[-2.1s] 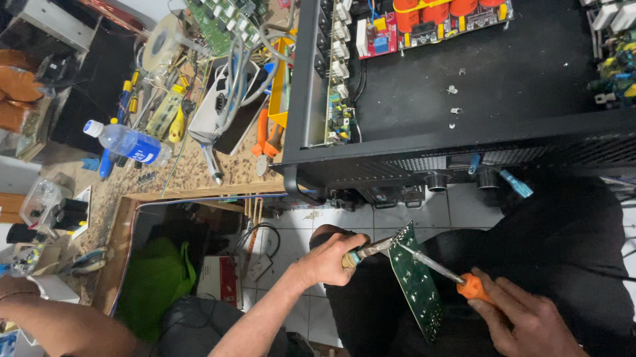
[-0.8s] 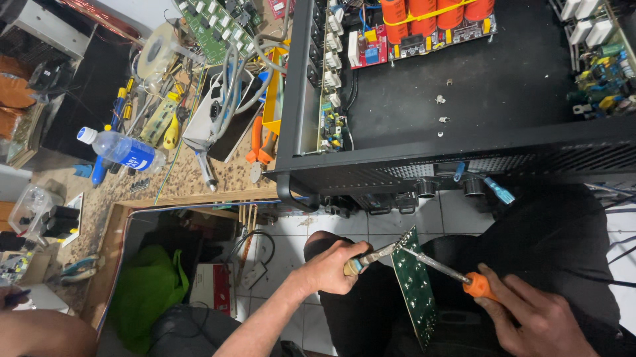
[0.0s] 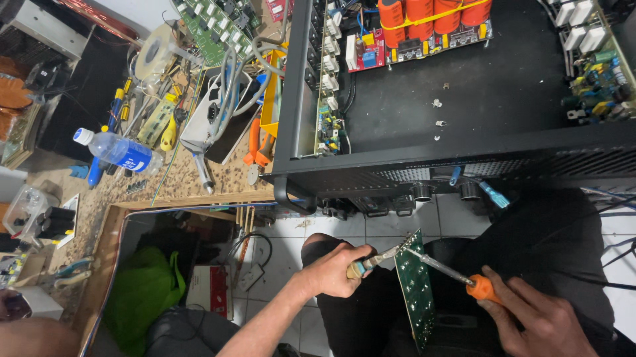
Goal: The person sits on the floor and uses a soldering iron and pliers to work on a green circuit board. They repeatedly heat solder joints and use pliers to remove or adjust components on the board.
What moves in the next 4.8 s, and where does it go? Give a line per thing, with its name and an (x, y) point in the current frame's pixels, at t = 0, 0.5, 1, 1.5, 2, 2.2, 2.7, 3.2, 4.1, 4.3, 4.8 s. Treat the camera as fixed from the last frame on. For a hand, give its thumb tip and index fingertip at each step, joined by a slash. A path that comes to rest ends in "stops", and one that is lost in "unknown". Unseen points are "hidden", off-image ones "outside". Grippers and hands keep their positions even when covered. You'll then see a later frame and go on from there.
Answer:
pliers with teal and yellow handles: (364, 266) (366, 265) (371, 264) (381, 263) (396, 274) (406, 274) (412, 282) (388, 266) (381, 68) (378, 66) (205, 135)
orange-handled soldering iron: (476, 286) (480, 285) (485, 284) (496, 285) (512, 285) (512, 281) (509, 292) (509, 281) hidden hidden (503, 267)
green circuit board: (415, 290) (417, 288) (420, 287) (425, 288) (438, 288) (445, 287) (456, 287) (462, 290) hidden hidden (450, 289)
left hand: (360, 275)/(368, 268) (370, 277)/(371, 271) (378, 277)/(372, 271) (390, 279)/(383, 272) (393, 289)/(401, 294) (407, 296)/(412, 293) (421, 307)/(419, 304) (401, 292)/(412, 279) (380, 73)/(386, 41) (380, 62)/(382, 18) (241, 182)/(258, 164)
right hand: (484, 301)/(483, 271) (489, 300)/(488, 271) (500, 298)/(496, 270) (506, 297)/(507, 265) (526, 301)/(524, 265) (526, 299)/(523, 267) (500, 302)/(513, 269) (478, 290)/(495, 278) unknown

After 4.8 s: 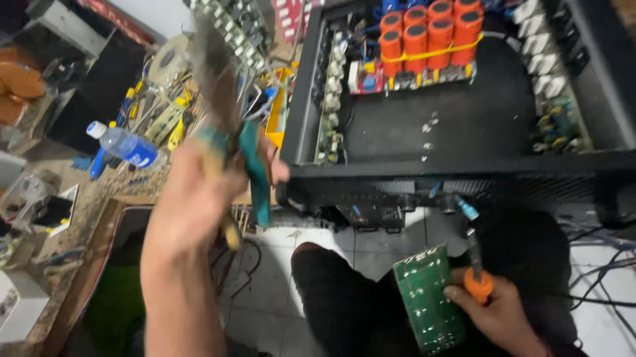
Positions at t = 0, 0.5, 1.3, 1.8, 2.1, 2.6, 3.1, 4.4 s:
pliers with teal and yellow handles: (229, 134) (331, 274) (371, 297) (374, 295) (369, 289) (350, 276) (342, 276) (355, 280)
orange-handled soldering iron: (478, 282) (473, 294) (464, 278) (469, 281) (480, 284) (456, 291) (464, 313) (481, 330)
green circuit board: (429, 299) (429, 322) (445, 307) (443, 312) (453, 320) (419, 321) (393, 322) (403, 318)
left hand: (254, 177)/(270, 162) (345, 295)/(359, 270) (354, 320)/(360, 295) (357, 302)/(359, 290) (347, 288)/(353, 282) (336, 280)/(349, 263) (326, 283)/(354, 261) (342, 284)/(364, 271)
right hand: (449, 293)/(452, 281) (444, 309)/(442, 311) (442, 302)/(441, 299) (444, 302)/(450, 301) (453, 301)/(453, 296) (429, 302)/(429, 293) (449, 329)/(450, 307) outside/(486, 311)

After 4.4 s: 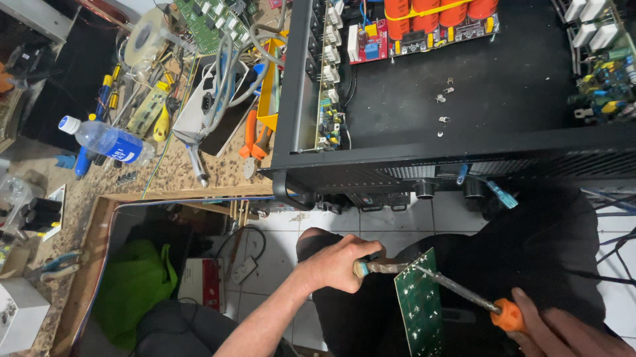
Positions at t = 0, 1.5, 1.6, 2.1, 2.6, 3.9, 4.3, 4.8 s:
pliers with teal and yellow handles: (366, 268) (408, 303) (412, 299) (287, 147) (398, 43) (383, 293) (395, 304) (395, 285)
orange-handled soldering iron: (503, 312) (500, 296) (485, 287) (459, 273) (461, 263) (481, 262) (493, 260) (496, 261)
green circuit board: (420, 305) (446, 312) (453, 295) (413, 276) (420, 259) (473, 307) (479, 303) (474, 300)
left hand: (352, 273)/(375, 258) (418, 319)/(421, 311) (419, 312)/(419, 305) (262, 166)/(277, 140) (426, 48)/(418, 12) (367, 306)/(378, 301) (421, 334)/(415, 329) (373, 296)/(378, 287)
right hand: (521, 340)/(508, 292) (469, 301)/(462, 277) (459, 293)/(450, 283) (433, 280)/(455, 286) (452, 251)/(465, 261) (464, 271)/(438, 286) (470, 281)/(450, 277) (474, 282)/(473, 286)

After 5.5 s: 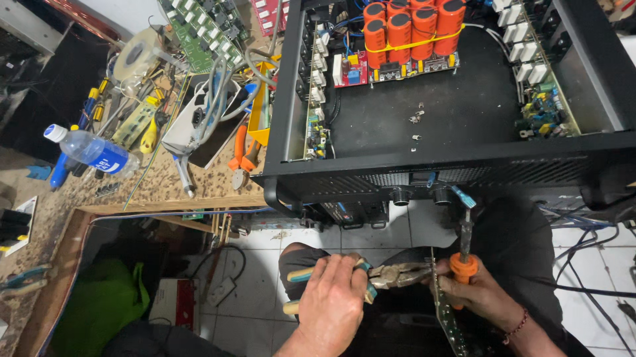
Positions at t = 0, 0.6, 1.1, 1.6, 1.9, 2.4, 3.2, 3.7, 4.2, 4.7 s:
pliers with teal and yellow handles: (369, 277) (346, 271) (329, 278) (327, 283) (331, 282) (334, 283) (340, 290) (342, 292) stops
orange-handled soldering iron: (463, 264) (443, 275) (446, 295) (434, 308) (437, 307) (444, 309) (453, 321) (455, 323) (456, 322) (453, 317)
green circuit board: (445, 305) (408, 308) (380, 317) (377, 316) (380, 314) (381, 312) stops
left hand: (354, 274)/(356, 278) (328, 273)/(344, 257) (309, 292)/(332, 269) (315, 293)/(331, 279) (318, 293)/(333, 279) (322, 293)/(335, 280) (331, 305)/(338, 297) (339, 306)/(344, 299) (352, 310)/(349, 304) (336, 315)/(346, 314)
right hand: (442, 282)/(436, 272) (414, 288)/(411, 279) (428, 312)/(430, 278) (441, 319)/(439, 292) (443, 314)/(443, 288) (458, 327)/(450, 289) (466, 338)/(464, 305) (464, 346)/(466, 306) (468, 343)/(468, 309) (468, 333)/(465, 307)

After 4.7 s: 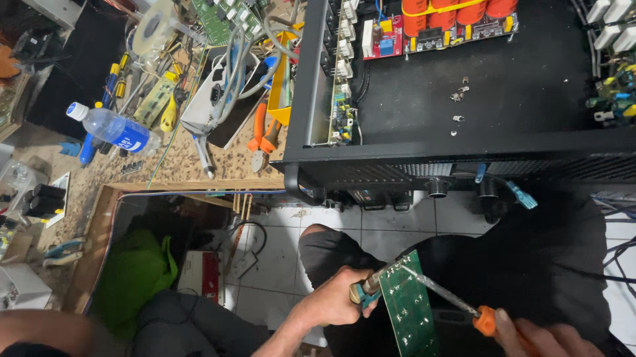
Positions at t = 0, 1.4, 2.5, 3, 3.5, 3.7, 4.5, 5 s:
pliers with teal and yellow handles: (366, 290) (376, 301) (388, 43) (404, 39) outside outside (309, 276) (366, 298)
orange-handled soldering iron: (483, 318) (495, 312) hidden hidden (461, 275) (471, 274) (462, 211) (472, 266)
green circuit board: (408, 305) (414, 304) hidden hidden (413, 267) (425, 287) (471, 291) (458, 295)
left hand: (357, 307)/(367, 308) (381, 321)/(380, 323) (417, 39)/(410, 22) (428, 38)/outside (306, 27)/outside (125, 88)/outside (313, 274)/(318, 269) (362, 324)/(385, 303)
right hand: (499, 335)/(499, 309) (515, 341)/(501, 288) unknown

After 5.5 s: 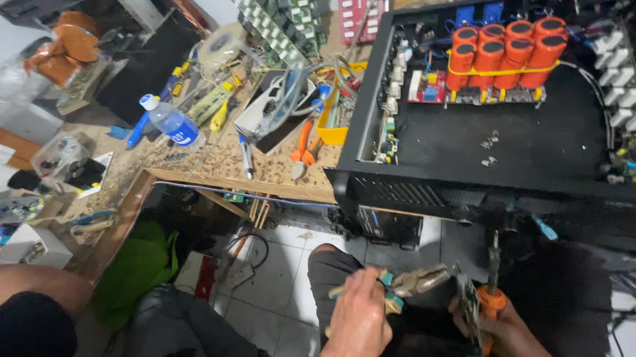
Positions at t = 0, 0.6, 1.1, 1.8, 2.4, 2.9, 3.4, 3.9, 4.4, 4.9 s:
pliers with teal and yellow handles: (392, 288) (398, 283) (394, 277) (389, 273) (374, 272) (339, 303) (376, 299) (382, 302) (361, 300) (369, 310)
orange-handled soldering iron: (491, 298) (496, 299) (495, 304) (487, 312) (465, 313) (466, 334) (480, 354) (489, 332) (472, 350) (474, 354)
green circuit board: (468, 310) (470, 326) (467, 332) (459, 335) (432, 327) (390, 345) (408, 333) (431, 333) (408, 340) (414, 336)
left hand: (375, 305)/(380, 293) (378, 287)/(382, 280) (376, 280)/(379, 278) (376, 261)/(384, 246) (351, 277)/(373, 263) (324, 311)/(352, 285) (365, 304)/(382, 302) (363, 317)/(376, 309) (348, 306)/(372, 296) (372, 318)/(377, 319)
right hand: (472, 315)/(456, 301) (467, 309)/(455, 308) (467, 311)/(459, 301) (461, 319)/(454, 310) (440, 318)/(434, 306) (452, 352)/(455, 324) outside/(486, 339) (492, 351)/(488, 320) outside/(479, 332) outside/(482, 336)

